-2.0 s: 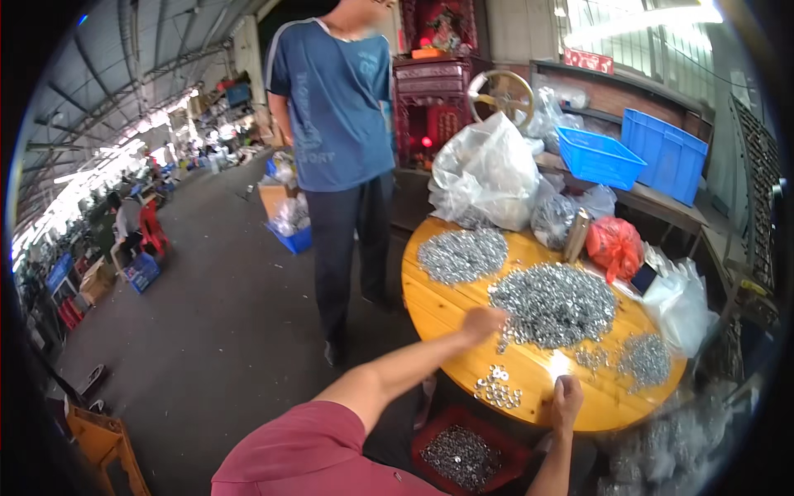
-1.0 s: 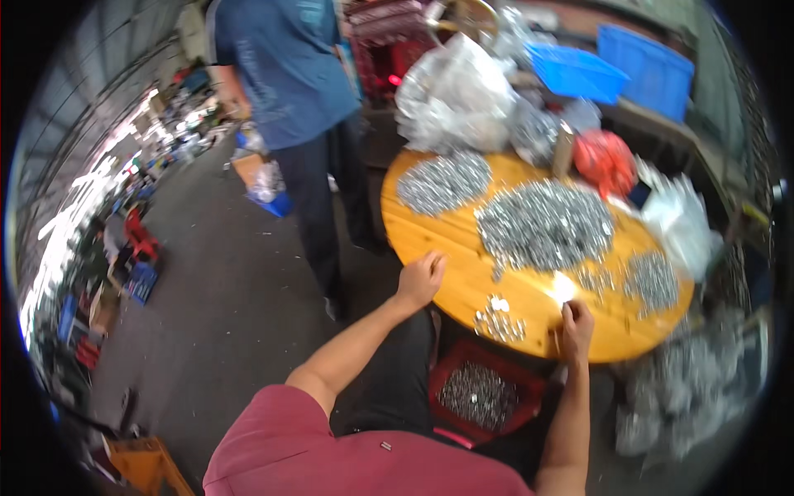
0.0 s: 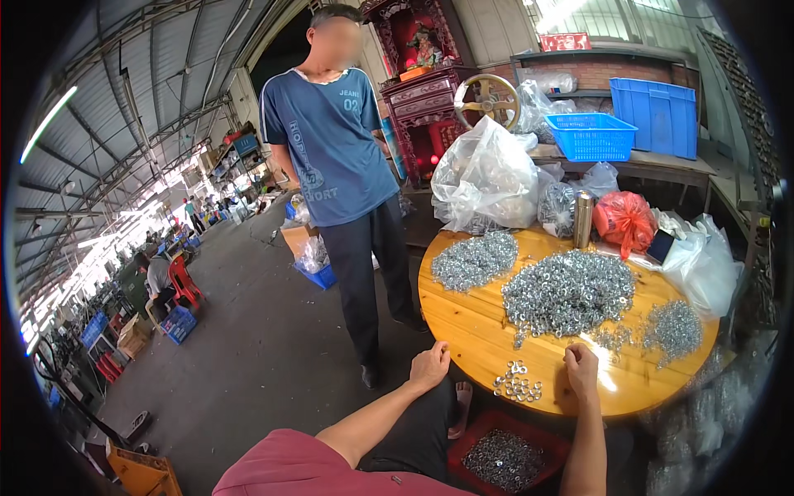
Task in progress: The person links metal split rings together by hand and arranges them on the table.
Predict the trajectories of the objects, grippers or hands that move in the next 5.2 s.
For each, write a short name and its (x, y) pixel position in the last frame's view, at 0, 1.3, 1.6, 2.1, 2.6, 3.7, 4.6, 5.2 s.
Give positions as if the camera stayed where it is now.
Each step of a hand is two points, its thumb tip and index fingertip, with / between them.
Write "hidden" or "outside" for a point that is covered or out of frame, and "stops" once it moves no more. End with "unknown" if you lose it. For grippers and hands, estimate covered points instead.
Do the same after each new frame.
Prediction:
right hand: (569, 354)/(567, 353) (570, 351)/(567, 362) (573, 347)/(569, 362) (571, 349)/(569, 361) (572, 353)/(568, 357) (646, 444)/(692, 387) (679, 436)/(701, 422) (551, 393)/(549, 379)

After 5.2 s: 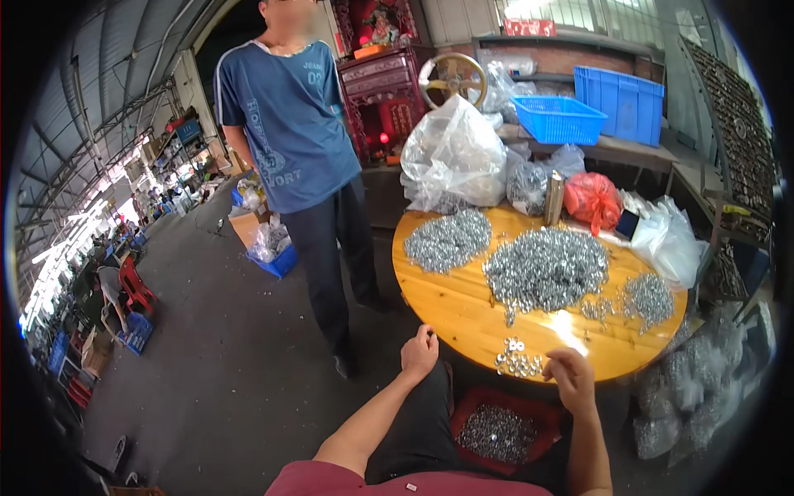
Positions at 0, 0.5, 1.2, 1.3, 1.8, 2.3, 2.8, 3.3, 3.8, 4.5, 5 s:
left hand: (432, 337)/(429, 328) (444, 334)/(439, 325) (431, 342)/(430, 334) (431, 335)/(432, 329) (485, 306)/(489, 299) (492, 339)/(502, 331) (491, 330)/(494, 326) (494, 336)/(491, 340) (495, 331)/(496, 331) (512, 371)/(519, 351) (504, 421)/(520, 408)
right hand: (553, 367)/(551, 354) (576, 331)/(571, 330) (561, 348)/(559, 348) (563, 346)/(561, 343) (518, 328)/(517, 322) (551, 338)/(547, 333) (556, 339)/(552, 338) (554, 339)/(551, 339) (534, 336)/(526, 330) (524, 368)/(522, 355) (532, 414)/(530, 401)

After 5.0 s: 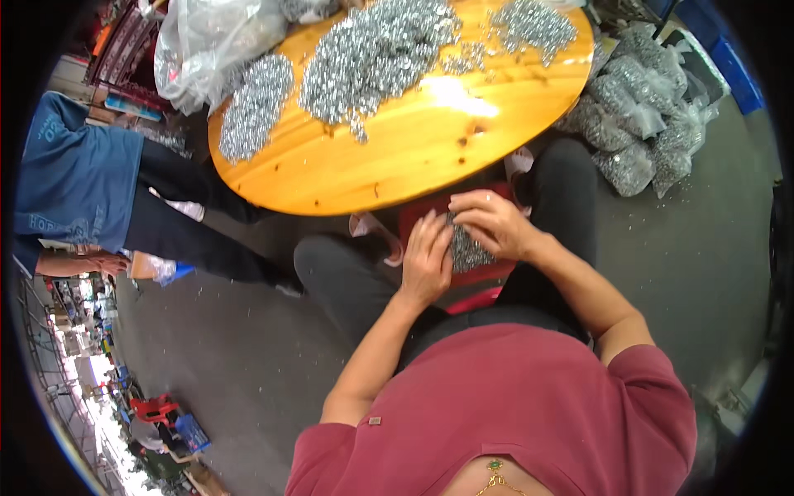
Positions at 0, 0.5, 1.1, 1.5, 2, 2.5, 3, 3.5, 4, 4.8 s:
left hand: (445, 248)/(451, 225) (447, 251)/(456, 239) (456, 264)/(462, 253) (455, 266)/(463, 255) (458, 268)/(467, 259) (456, 270)/(464, 261) (464, 273)/(469, 265) (337, 165)/(336, 151) (343, 135)/(345, 129) (398, 148)/(394, 136)
right hand: (470, 226)/(455, 213) (445, 85)/(461, 56) (429, 76)/(441, 71) (474, 46)/(479, 45) (450, 55)/(452, 50) (477, 32)/(482, 30) (484, 22)/(482, 18) (383, 127)/(376, 118) (398, 133)/(393, 126) (411, 135)/(404, 128)

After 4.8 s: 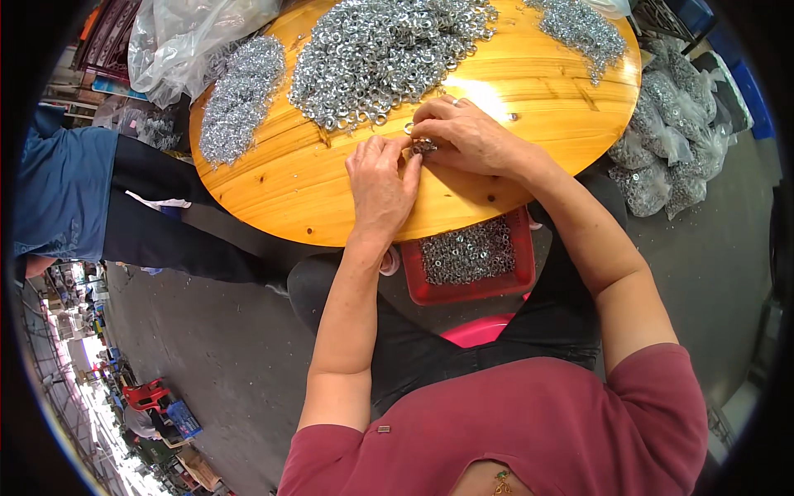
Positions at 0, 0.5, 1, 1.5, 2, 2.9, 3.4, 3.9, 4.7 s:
silver split ring: hidden hidden hidden (403, 151) (397, 153) (408, 133) (405, 141) (411, 138) (402, 129)
left hand: (413, 161)/(409, 146) (413, 166)/(406, 154) (406, 167)/(403, 158) (394, 155)/(395, 153) (390, 151)/(390, 153) (381, 143)/(385, 136) (395, 145)/(398, 146) (398, 143)/(405, 143) (387, 136)/(391, 133)
right hand: (431, 147)/(422, 138) (436, 147)/(431, 138) (423, 146)/(414, 138) (415, 153)/(411, 146) (411, 147)/(410, 143) (410, 128)/(406, 126) (410, 129)/(409, 126) (414, 129)/(413, 123) (408, 124)/(406, 117)

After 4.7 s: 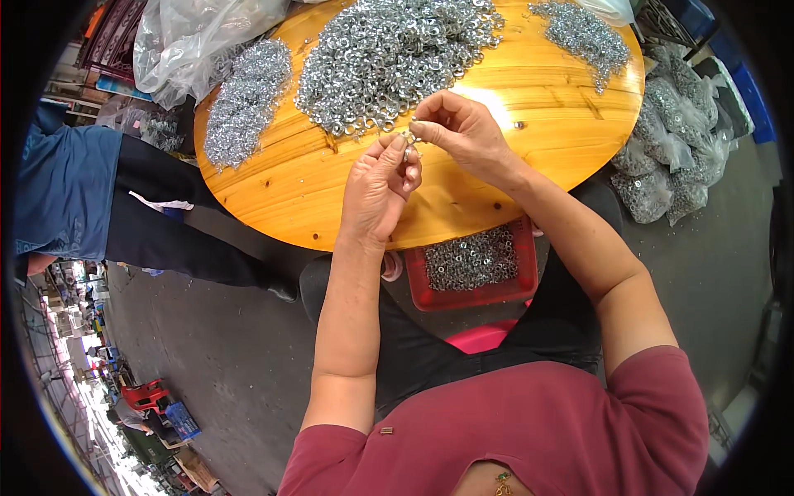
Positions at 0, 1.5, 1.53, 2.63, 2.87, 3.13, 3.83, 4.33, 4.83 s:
silver split ring: (411, 136) hidden hidden (449, 195) stops
silver split ring: hidden hidden hidden hidden hidden (425, 131) (421, 137) (416, 139) (414, 170)
left hand: (396, 142)/(399, 139) (365, 162)/(370, 157) (365, 163)/(370, 158) (406, 161)/(407, 158) (419, 150)/(419, 148) (422, 138)/(429, 139) (418, 138)/(423, 142) (414, 139)/(419, 146) (403, 174)/(405, 181)
right hand: (417, 131)/(415, 124) (472, 167)/(479, 160) (470, 175)/(477, 168) (440, 133)/(445, 126) (441, 135)/(445, 130) (434, 134)/(433, 128) (439, 119)/(433, 113) (453, 98)/(448, 90) (451, 104)/(463, 101)

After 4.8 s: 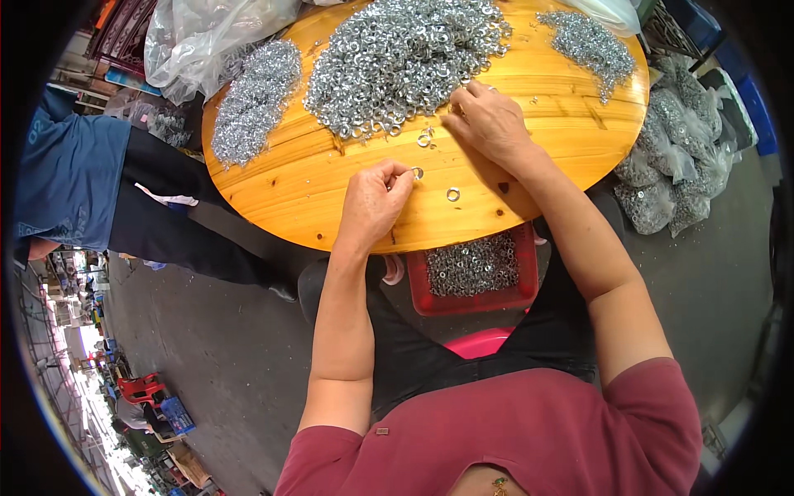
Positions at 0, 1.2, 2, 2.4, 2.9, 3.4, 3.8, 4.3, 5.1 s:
silver split ring: (417, 174) (428, 210) (428, 210) (428, 210) (428, 210) hidden hidden hidden hidden
silver split ring: hidden (378, 156) (415, 198) (415, 198) (415, 198) hidden hidden hidden hidden
left hand: (407, 178)/(408, 184) (374, 163)/(374, 164) (380, 188)/(383, 181) (376, 175)/(378, 165) (410, 166)/(426, 155) (483, 250)/(493, 239) (469, 282)/(473, 275) (473, 290)/(471, 291) (452, 317)/(450, 310)
right hand: (456, 110)/(468, 108) (431, 138)/(438, 135) (426, 175)/(429, 167) (420, 135)/(430, 127) (531, 116)/(526, 115) (524, 113)/(520, 115) (486, 100)/(491, 73) (518, 67)/(512, 60) (504, 95)/(518, 69)

